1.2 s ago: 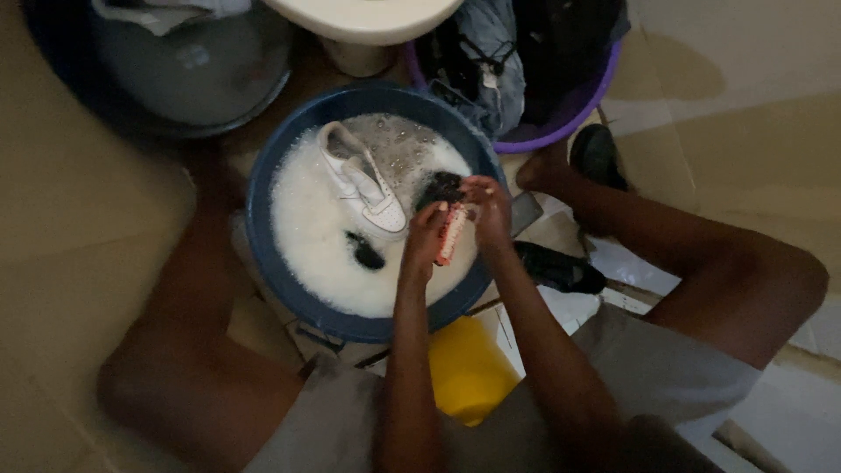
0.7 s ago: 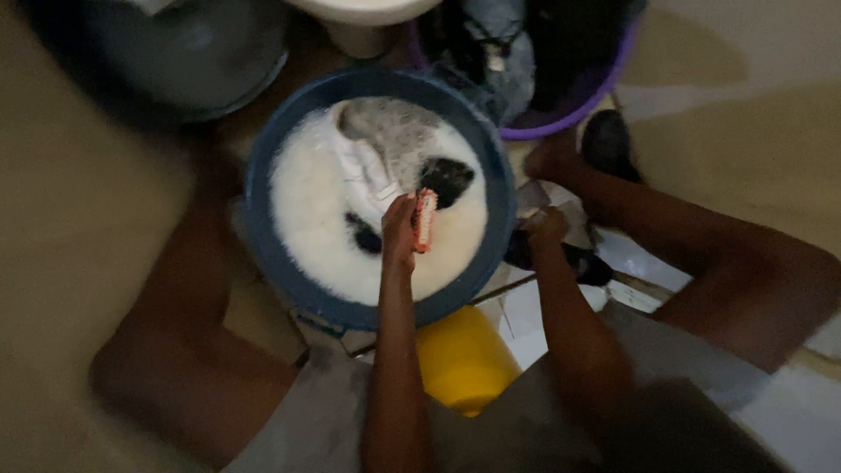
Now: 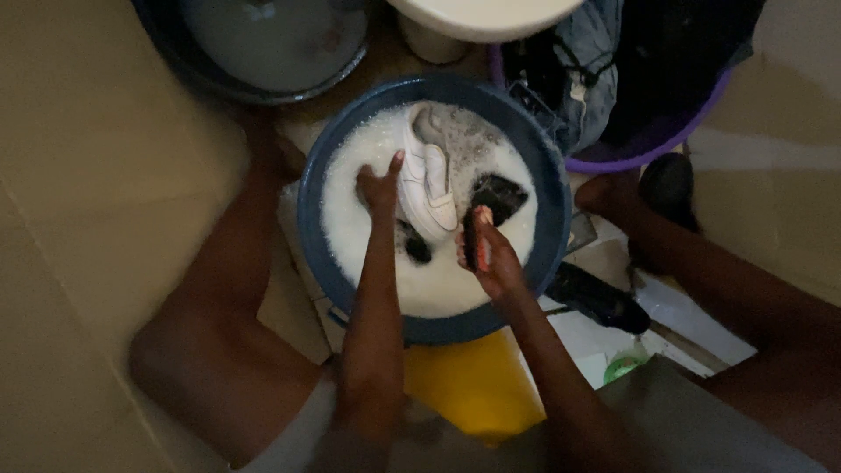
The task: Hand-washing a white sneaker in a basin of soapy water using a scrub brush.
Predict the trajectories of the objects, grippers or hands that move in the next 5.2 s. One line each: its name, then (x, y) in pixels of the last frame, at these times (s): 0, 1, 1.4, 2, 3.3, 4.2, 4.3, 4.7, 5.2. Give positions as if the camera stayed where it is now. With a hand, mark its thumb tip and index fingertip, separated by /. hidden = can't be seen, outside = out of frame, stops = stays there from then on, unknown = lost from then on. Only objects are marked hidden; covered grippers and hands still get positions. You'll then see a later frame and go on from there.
white sneaker: (426, 177) (444, 198) (444, 229) (441, 284) (431, 282) (442, 297) (449, 284) (417, 262) (393, 252)
black scrub brush with red and white bristles: (477, 238) (547, 239) (575, 264) (455, 261) (441, 251) (460, 218) (479, 200) (412, 258) (429, 294)
left hand: (405, 150)/(372, 163) (462, 215)/(418, 190) (452, 259)/(397, 229) (450, 256)/(426, 231) (448, 261)/(422, 233) (458, 275)/(423, 239) (460, 275)/(419, 233) (407, 237)/(397, 228) (385, 245)/(384, 244)
right hand: (484, 211)/(463, 220) (547, 219)/(534, 219) (619, 247)/(584, 230) (441, 268)/(462, 234) (428, 254)/(432, 230) (440, 227)/(452, 203) (452, 209)/(469, 186) (402, 265)/(412, 236) (412, 289)/(430, 268)

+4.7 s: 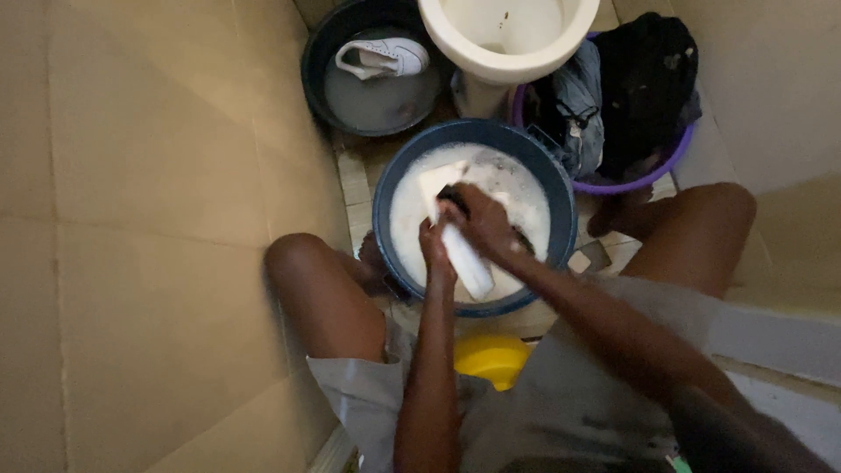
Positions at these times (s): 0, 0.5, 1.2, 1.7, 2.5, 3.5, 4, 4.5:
white sneaker: (455, 230) (440, 202) (449, 190) (466, 189) (496, 195) (487, 224) (442, 190) (452, 193)
black scrub brush with red and white bristles: (452, 201) (462, 235) (526, 234) (528, 222) (482, 211) (528, 225) (502, 224) (496, 180)
left hand: (449, 212)/(442, 215) (435, 198)/(433, 212) (420, 197)/(422, 182) (479, 211)/(438, 180) (494, 228)/(470, 197) (461, 200)/(488, 205) (451, 192)/(430, 202) (468, 198)/(438, 202)
right hand: (446, 199)/(454, 190) (450, 227)/(464, 217) (534, 207)/(529, 222) (515, 216)/(526, 210) (485, 196)/(493, 194) (506, 242)/(519, 230) (503, 224)/(514, 214) (482, 184)/(500, 186)

